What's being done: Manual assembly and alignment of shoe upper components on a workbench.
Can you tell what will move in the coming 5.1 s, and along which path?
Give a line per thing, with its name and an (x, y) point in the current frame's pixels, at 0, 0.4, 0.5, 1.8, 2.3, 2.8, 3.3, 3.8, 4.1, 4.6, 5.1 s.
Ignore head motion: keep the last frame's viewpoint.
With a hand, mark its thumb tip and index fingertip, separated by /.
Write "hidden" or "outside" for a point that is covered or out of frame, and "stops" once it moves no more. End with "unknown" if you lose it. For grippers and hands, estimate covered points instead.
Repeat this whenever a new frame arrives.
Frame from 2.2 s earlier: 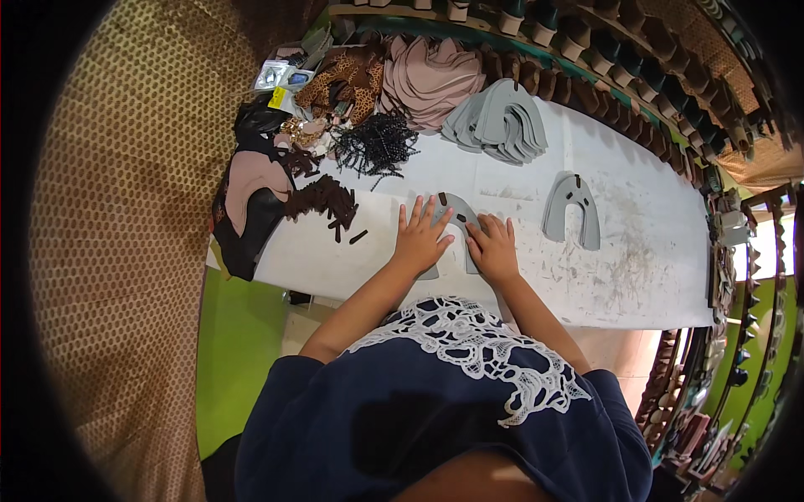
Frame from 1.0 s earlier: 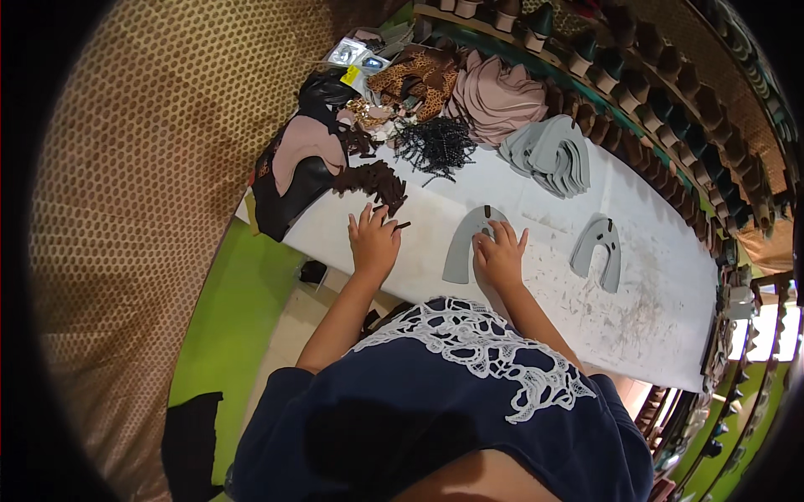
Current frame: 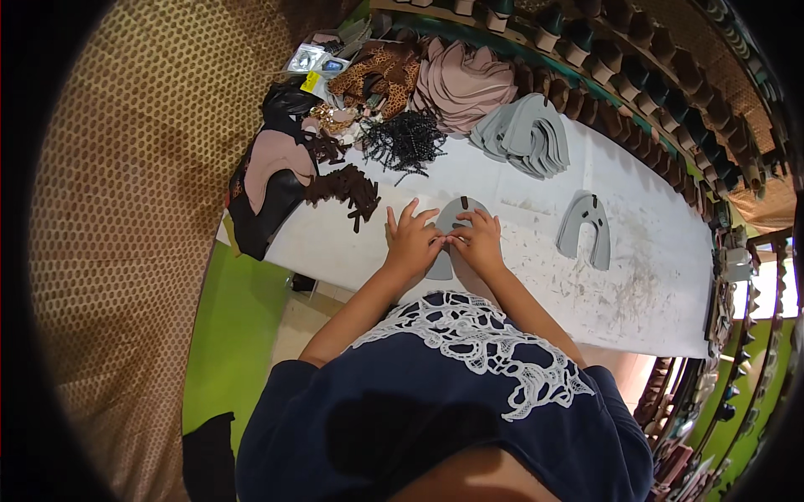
small brown strip: (446, 237) (454, 219) (454, 219) hidden hidden hidden hidden hidden hidden hidden (451, 225)
left hand: (441, 241)/(439, 238) (447, 225)/(443, 225) (447, 224)/(443, 224) (447, 234)/(453, 224) (448, 239)/(454, 222) (452, 247)/(452, 226) unknown
right hand: (449, 241)/(451, 238) (476, 231)/(475, 227) (478, 231)/(477, 227) (467, 215)/(473, 204) (459, 218)/(466, 210) (459, 195)/(460, 200) (465, 211)/(457, 212) (463, 216)/(461, 217) (462, 217)/(462, 218) (470, 210)/(468, 206) (451, 209)/(464, 185)

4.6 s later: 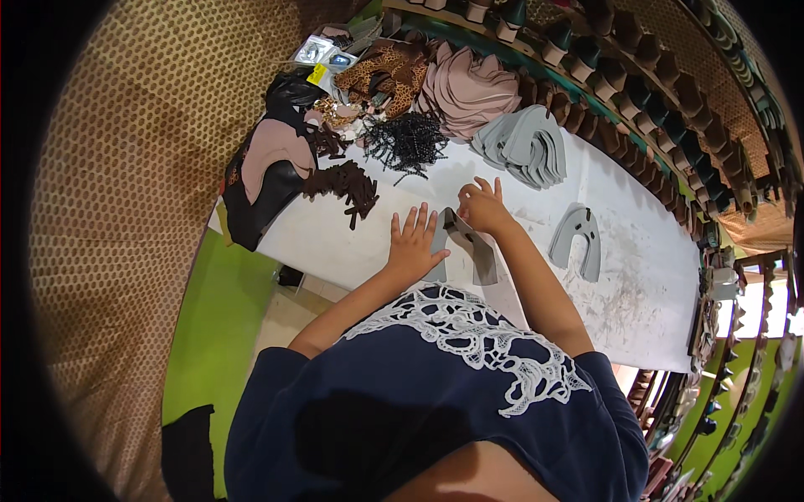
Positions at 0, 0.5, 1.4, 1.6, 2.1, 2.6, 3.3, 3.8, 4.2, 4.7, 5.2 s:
gray U-shaped shoe upper: (455, 226) (454, 224) (460, 222) (460, 222) (459, 222) (479, 227) (585, 254) (572, 225) (576, 225) (575, 225) (581, 228)
small brown strip: hidden (447, 229) (447, 225) (449, 225) (446, 226) (465, 227) (577, 250) (567, 224) (571, 226) stops
left hand: (448, 251)/(435, 213) (445, 252)/(446, 228) (444, 250)/(443, 222) (444, 252)/(444, 225) (434, 240)/(430, 218) (450, 235)/(445, 232) (561, 244)/(554, 241) (552, 218)/(545, 211) (559, 246)/(566, 221) (554, 251)/(557, 225) (492, 271)/(489, 243)
right hand: (465, 215)/(463, 211) (447, 212)/(461, 190) (478, 237)/(481, 222) (477, 244)/(479, 229) (480, 239)/(486, 227) (499, 250)/(502, 245) (598, 270)/(597, 269) (589, 244)/(589, 243) (566, 247)/(577, 229) (567, 249)/(577, 230) (501, 277)/(503, 255)

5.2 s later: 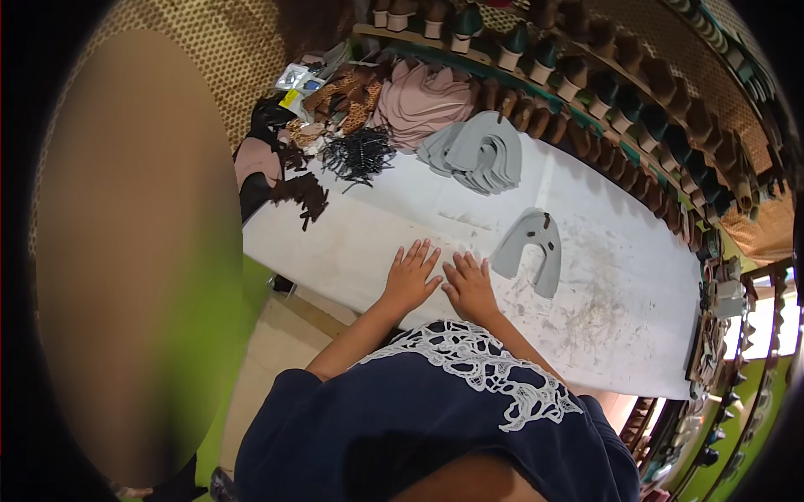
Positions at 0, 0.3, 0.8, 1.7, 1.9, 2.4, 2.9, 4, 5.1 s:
gray U-shaped shoe upper: (494, 129) (494, 129) (494, 129) (494, 129) (494, 129) (496, 130) (420, 213) (418, 225) (424, 224)
small brown strip: hidden hidden hidden hidden hidden hidden hidden (306, 225) (358, 219)
short brown tab: hidden hidden hidden (501, 116) (501, 116) (500, 122) (423, 200) (417, 210) (417, 210)
left hand: (439, 278)/(437, 249) (418, 268)/(413, 239) (417, 270)/(414, 236) (447, 197)/(451, 176) (450, 170)/(456, 159) (445, 157)/(448, 152) (369, 253)/(371, 249) (401, 265)/(397, 239) (356, 227)/(351, 226)
right hand: (448, 283)/(452, 262) (430, 269)/(435, 244) (434, 261)/(446, 238) (492, 199)/(498, 189) (503, 183)/(508, 174) (510, 175)/(513, 173) (440, 266)/(442, 261) (431, 262)/(439, 240) (388, 238)/(389, 229)

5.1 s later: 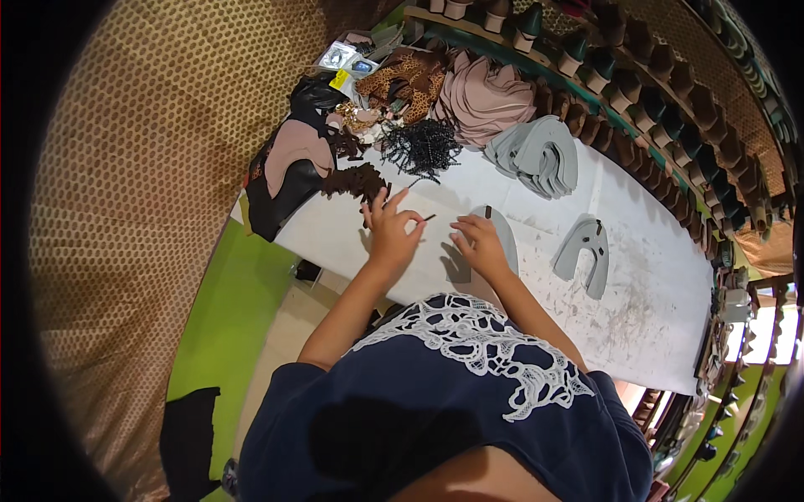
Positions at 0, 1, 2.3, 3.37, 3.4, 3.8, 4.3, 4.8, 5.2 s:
small brown strip: (428, 218) (490, 240) (492, 230) (500, 236) (500, 237) (502, 238) (505, 240) (494, 231) (491, 229)
left hand: (422, 225)/(417, 225) (470, 255)/(468, 245) (477, 228)/(466, 219) (485, 241)/(478, 232) (487, 245)/(480, 233) (496, 249)/(486, 234) (484, 229)/(482, 228) (475, 225)/(474, 224) (473, 222)/(468, 221)
right hand: (455, 238)/(455, 229) (490, 244)/(486, 240) (494, 236)/(494, 230) (493, 250)/(498, 238) (494, 251)/(498, 238) (502, 255)/(505, 246) (499, 253)/(502, 239) (498, 254)/(499, 239) (495, 253)/(496, 235)

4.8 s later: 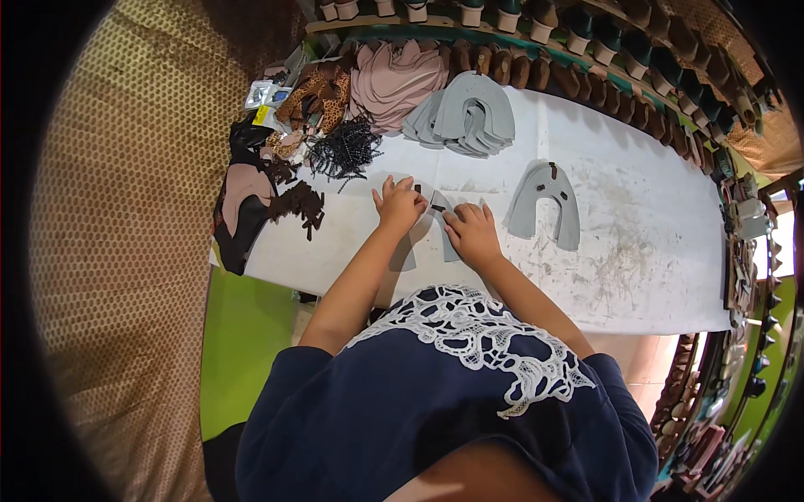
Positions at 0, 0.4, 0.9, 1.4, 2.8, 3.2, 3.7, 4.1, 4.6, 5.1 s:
gray U-shaped shoe upper: (428, 201) (428, 202) (429, 202) (429, 200) (422, 206) (422, 206) (426, 222) (431, 208) (432, 205) (421, 211)
left hand: (423, 207)/(422, 206) (419, 205)/(415, 205) (429, 201)/(415, 199) (422, 200)/(414, 196) (416, 234)/(392, 209) (402, 231)/(396, 218) (404, 233)/(400, 224) (410, 237)/(402, 218) (409, 243)/(390, 215) (367, 247)/(349, 225)
right hand: (449, 230)/(447, 215) (445, 230)/(442, 212) (443, 231)/(440, 212) (444, 230)/(441, 212) (446, 227)/(453, 201) (453, 226)/(452, 210) (459, 223)/(458, 215) (469, 221)/(462, 211) (464, 216)/(458, 196) (405, 189)/(405, 178)

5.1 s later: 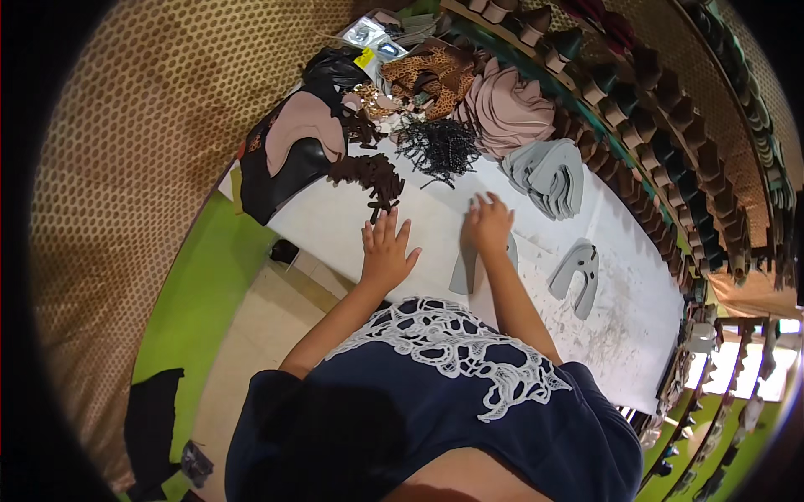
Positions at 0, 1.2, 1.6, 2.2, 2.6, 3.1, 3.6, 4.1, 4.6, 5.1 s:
short brown tab: hidden (504, 204) (566, 169) (568, 150) (567, 152) (565, 150) (565, 150) (575, 151) stops
right hand: (473, 210)/(476, 200) (510, 205)/(511, 206) (576, 170)/(577, 170) (570, 150)/(569, 148) (566, 150)/(566, 149) (562, 152)/(564, 149) (568, 153)/(569, 146) (509, 207)/(509, 200) (405, 216)/(401, 206) (408, 216)/(408, 211)

